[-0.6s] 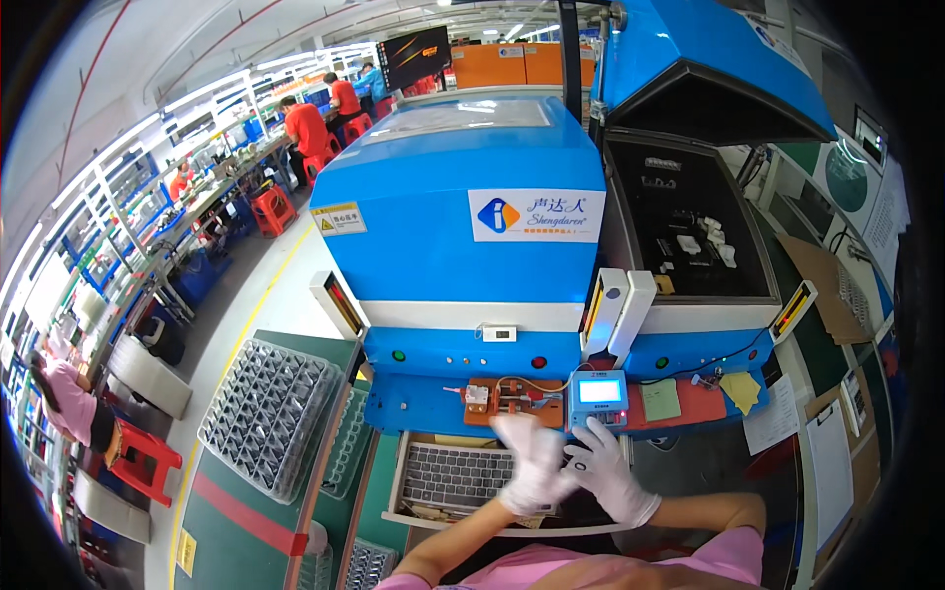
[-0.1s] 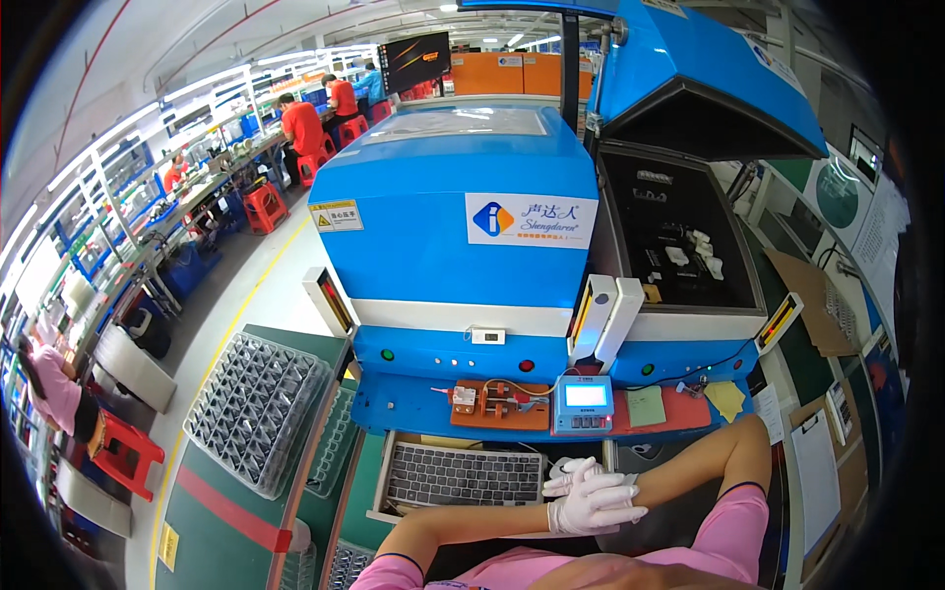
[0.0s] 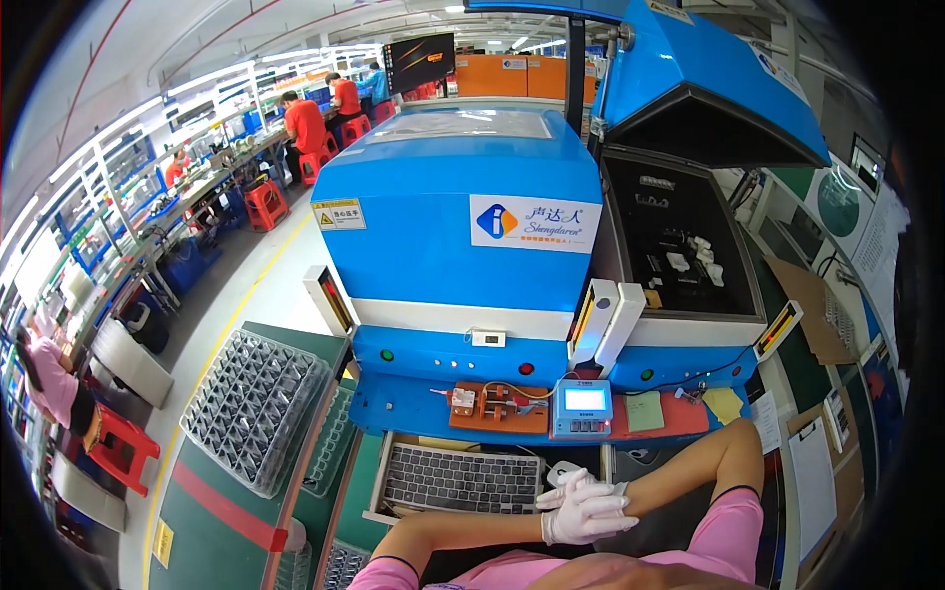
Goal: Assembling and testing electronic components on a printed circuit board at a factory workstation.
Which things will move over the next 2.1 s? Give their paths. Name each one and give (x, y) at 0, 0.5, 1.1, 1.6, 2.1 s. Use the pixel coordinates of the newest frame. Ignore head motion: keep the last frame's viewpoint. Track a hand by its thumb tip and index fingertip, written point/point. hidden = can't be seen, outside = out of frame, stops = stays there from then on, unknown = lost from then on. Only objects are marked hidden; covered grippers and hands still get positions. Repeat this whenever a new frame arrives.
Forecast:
left hand: (615, 522)/(633, 523) (614, 531)/(636, 522) (592, 532)/(605, 504) (496, 506)/(515, 493) (505, 493)/(531, 474)
right hand: (624, 464)/(612, 447) (564, 503)/(554, 485) (572, 519)/(560, 499) (506, 490)/(487, 478) (532, 471)/(519, 465)

